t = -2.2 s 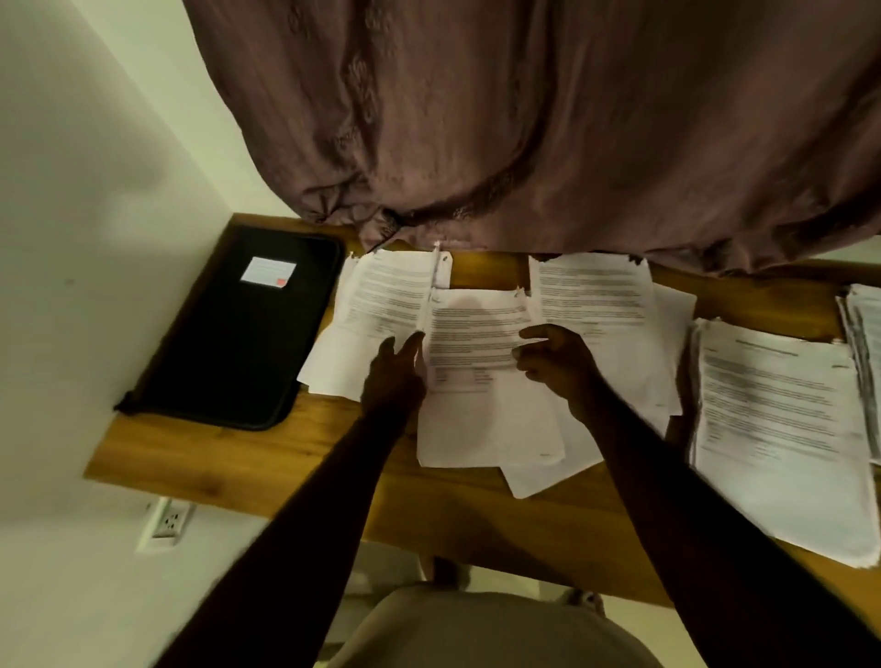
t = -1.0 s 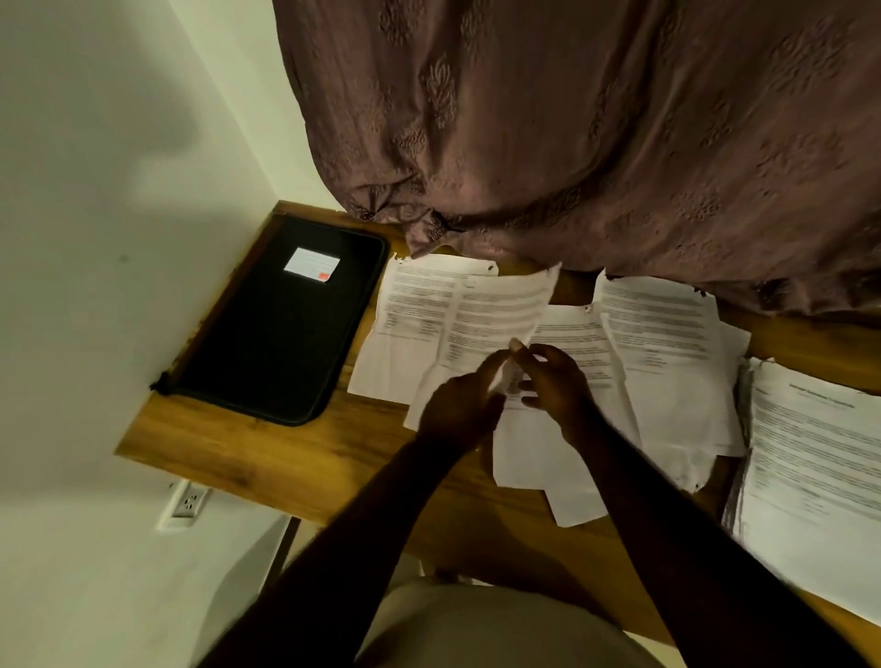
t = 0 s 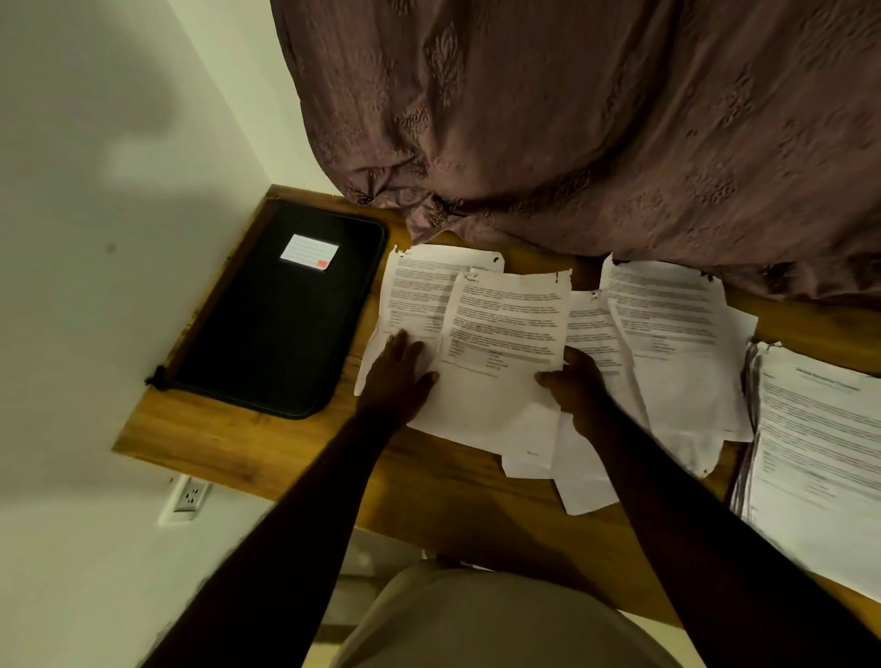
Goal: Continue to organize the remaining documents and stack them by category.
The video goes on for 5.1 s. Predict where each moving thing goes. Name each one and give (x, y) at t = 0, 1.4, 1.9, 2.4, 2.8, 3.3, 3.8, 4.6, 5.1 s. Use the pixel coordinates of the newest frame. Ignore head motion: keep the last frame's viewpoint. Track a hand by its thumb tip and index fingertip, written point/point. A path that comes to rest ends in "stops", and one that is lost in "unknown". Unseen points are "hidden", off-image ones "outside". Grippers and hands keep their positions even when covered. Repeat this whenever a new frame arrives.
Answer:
printed paper sheet: (496, 362) (461, 360) (430, 367) (343, 436) stops
printed paper sheet: (592, 379) (592, 379) (584, 390) (575, 392) (601, 380) (534, 324) (417, 385) stops
printed paper sheet: (586, 489) (586, 489) (586, 489) (586, 489) (586, 489) (586, 489) (562, 386) (565, 398) (533, 433)
printed paper sheet: (668, 347) (668, 347) (668, 347) (668, 347) (668, 347) (668, 347) (668, 347) (668, 347) (618, 364)
left hand: (435, 373)/(416, 341) (415, 332)/(406, 333) (390, 349)/(360, 332) (500, 357)/(481, 333) (520, 348)/(494, 340) (481, 314)/(474, 300) (380, 364)/(361, 359) (541, 361)/(513, 362) (487, 350)/(470, 334)
right hand: (538, 376)/(539, 346) (553, 359)/(561, 343) (639, 372)/(659, 352) (620, 368)/(646, 352) (639, 343)/(631, 352) (631, 305)/(621, 321) (535, 421)/(555, 386) (548, 393)/(544, 399) (565, 406)/(566, 370)

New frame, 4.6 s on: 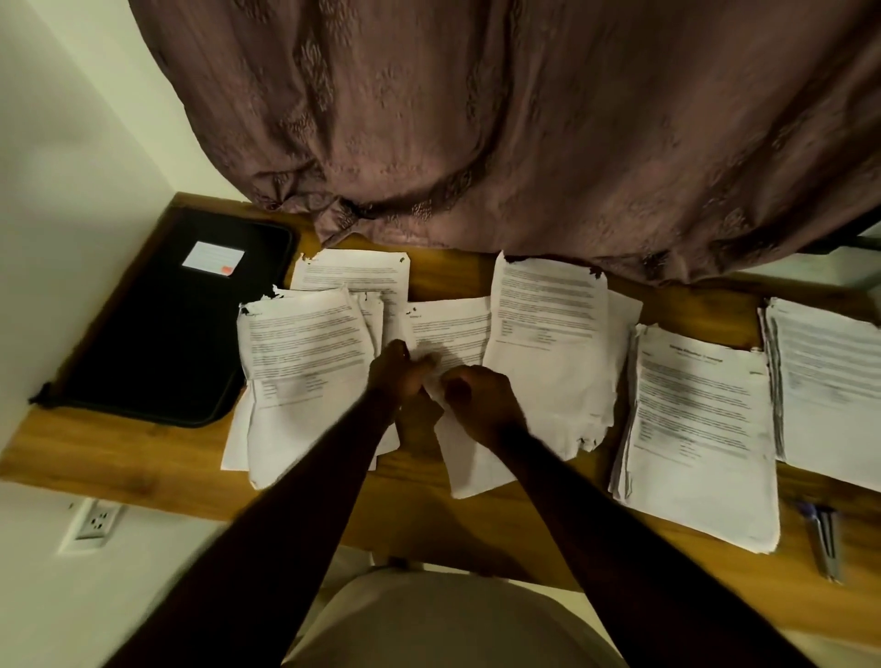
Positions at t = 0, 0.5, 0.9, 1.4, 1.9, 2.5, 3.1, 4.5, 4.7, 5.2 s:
printed paper sheet: (310, 383) (310, 383) (310, 383) (310, 383) (310, 383) (310, 383) (310, 383) (279, 340) (273, 325) (348, 370)
printed paper sheet: (465, 386) (434, 419) (446, 454) stops
printed paper sheet: (548, 337) (493, 343) (480, 306) stops
printed document with title page: (619, 344) (619, 344) (589, 352) (588, 339) (570, 316) (520, 414) (506, 427) (357, 365) (378, 365) (419, 351)
left hand: (439, 351)/(417, 355) (390, 344)/(373, 330) (412, 344)/(389, 317) (470, 351)/(463, 351) (430, 278)/(481, 304) (453, 398)/(442, 358) (442, 390)/(444, 387) (232, 329)/(220, 326) (222, 298)/(212, 300) (328, 313)/(321, 325)
right hand: (445, 381)/(444, 388) (461, 392)/(464, 359) (563, 339)/(593, 308) (588, 318)/(615, 288) (528, 328)/(525, 298) (539, 361)/(566, 349) (549, 388)/(568, 375) (469, 337)/(462, 328) (477, 335)/(473, 327) (499, 320)/(492, 308)

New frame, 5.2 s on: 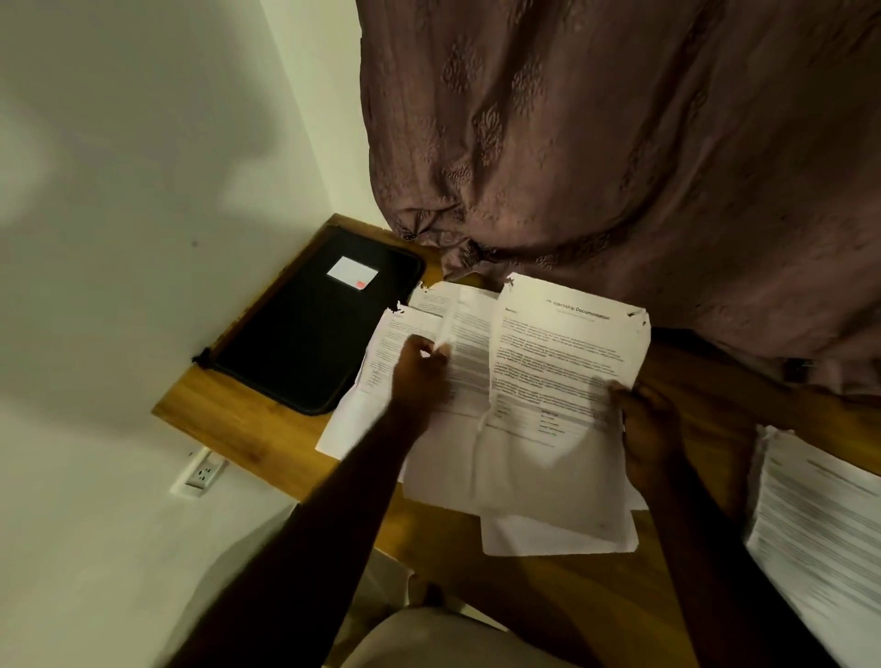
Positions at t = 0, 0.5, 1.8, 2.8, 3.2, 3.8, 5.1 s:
printed paper sheet: (557, 540) (557, 540) (557, 540) (557, 540) (557, 540) (510, 440) (534, 468)
printed document with title page: (562, 402) (522, 460) (420, 409) (366, 401) (374, 400) (407, 389) (441, 355)
left hand: (443, 343)/(436, 352) (481, 403)/(459, 392) (380, 365)/(380, 362) (323, 363)/(334, 346) (347, 372)/(352, 363) (377, 363)/(384, 355) (415, 329)/(416, 320)
right hand: (609, 385)/(603, 372) (572, 434)/(565, 420) (457, 399)/(465, 384) (412, 396)/(430, 363) (450, 367)/(446, 365) (522, 376)/(544, 366) (503, 332)/(497, 319)

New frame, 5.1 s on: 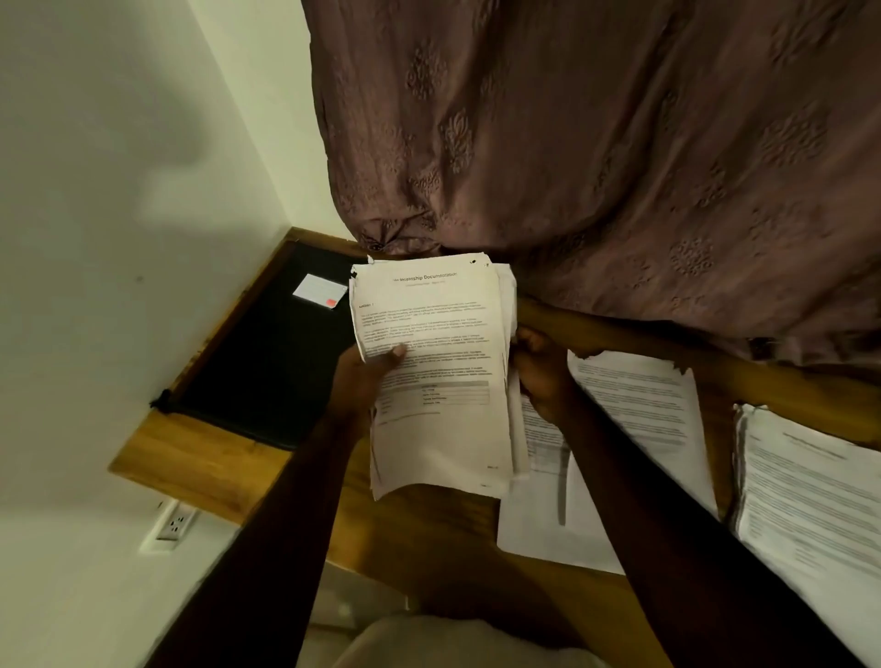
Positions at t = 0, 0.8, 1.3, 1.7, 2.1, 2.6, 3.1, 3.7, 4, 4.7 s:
printed paper sheet: (537, 489) (537, 489) (537, 489) (537, 489) (537, 489) (578, 484) (566, 469) (550, 546) hidden hidden
printed paper sheet: (643, 434) (643, 434) (643, 434) (643, 434) (643, 434) (657, 464) (669, 468) (668, 477) (668, 477) hidden
printed document with title page: (434, 375) (448, 344) (428, 340) (429, 332) (436, 420) (445, 429) (436, 445) (439, 418) (504, 433) (573, 458)
left hand: (404, 351)/(404, 341) (425, 357)/(410, 330) (409, 376)/(396, 374) (404, 355)/(407, 337) (415, 430)/(417, 408) (424, 434)/(423, 422) (417, 445)/(411, 440) (419, 435)/(421, 419) (486, 438)/(483, 424) (542, 451)/(526, 428)
right hand: (495, 343)/(486, 331) (486, 368)/(493, 339) (470, 381)/(484, 349) (478, 375)/(480, 350) (486, 450)/(482, 426) (552, 447)/(556, 433) (544, 457)/(562, 438) (530, 430)/(522, 441) (553, 431)/(557, 417) (615, 465)/(631, 452)

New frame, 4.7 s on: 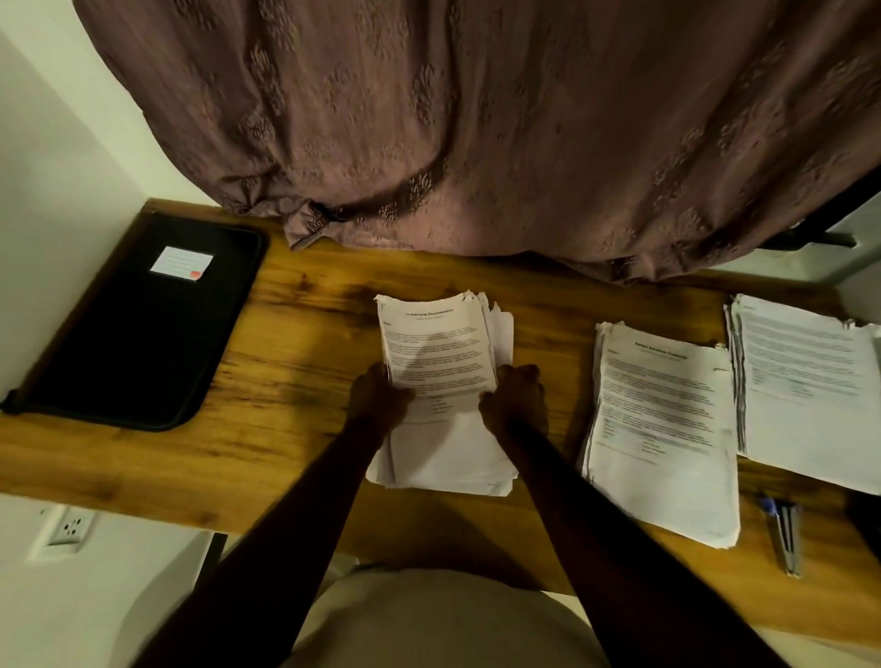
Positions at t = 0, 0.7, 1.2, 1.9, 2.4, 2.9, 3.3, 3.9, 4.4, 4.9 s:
printed document with title page: (443, 393) (447, 357) (447, 347) (447, 333) (450, 279) (445, 284) (445, 285) (449, 387) (450, 410) (450, 420)
left hand: (410, 390)/(396, 371) (413, 350)/(409, 332) unknown
right hand: (483, 393)/(498, 379) (486, 354)/(493, 343) unknown

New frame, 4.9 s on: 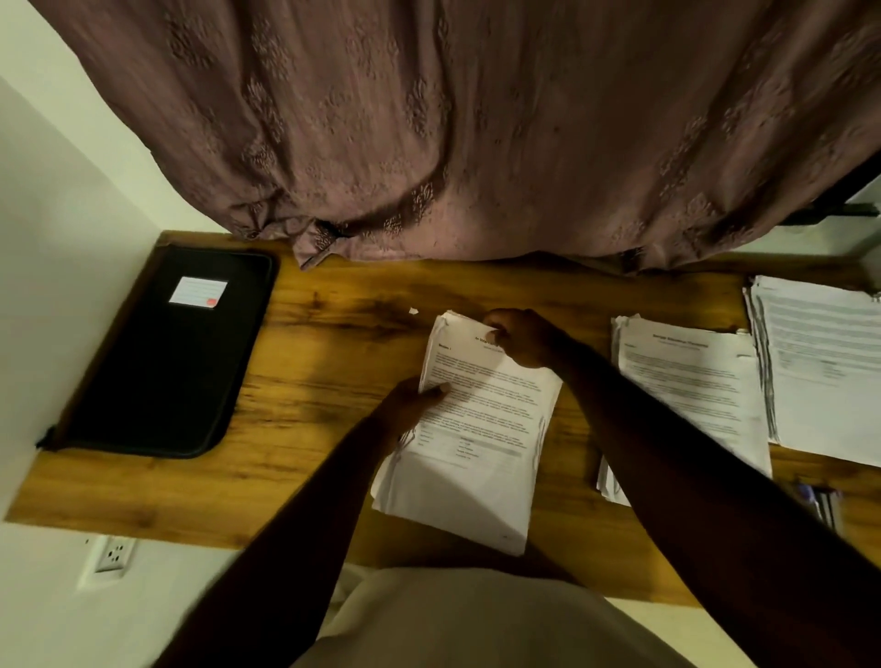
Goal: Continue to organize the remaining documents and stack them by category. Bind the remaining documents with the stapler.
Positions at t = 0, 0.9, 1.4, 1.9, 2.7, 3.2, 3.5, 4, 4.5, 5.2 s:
printed document with title page: (471, 427) (515, 439) (534, 454) (529, 456) (458, 447) (453, 444) (458, 445) (456, 455) (448, 452) (442, 454)
blue and silver stapler: (823, 505) (823, 505) (821, 471) (819, 436) (548, 368) (538, 369) (533, 369) (522, 369) (517, 367) (515, 366)
left hand: (454, 389)/(455, 385) (492, 399)/(497, 391) (514, 410)/(516, 406) (516, 408)/(512, 402) (458, 396)/(455, 393) (454, 393)/(450, 393) (459, 395)/(457, 390) (481, 385)/(476, 375) (478, 377)/(470, 372) (475, 377)/(465, 386)
right hand: (486, 333)/(484, 331) (690, 420)/(703, 400) unknown

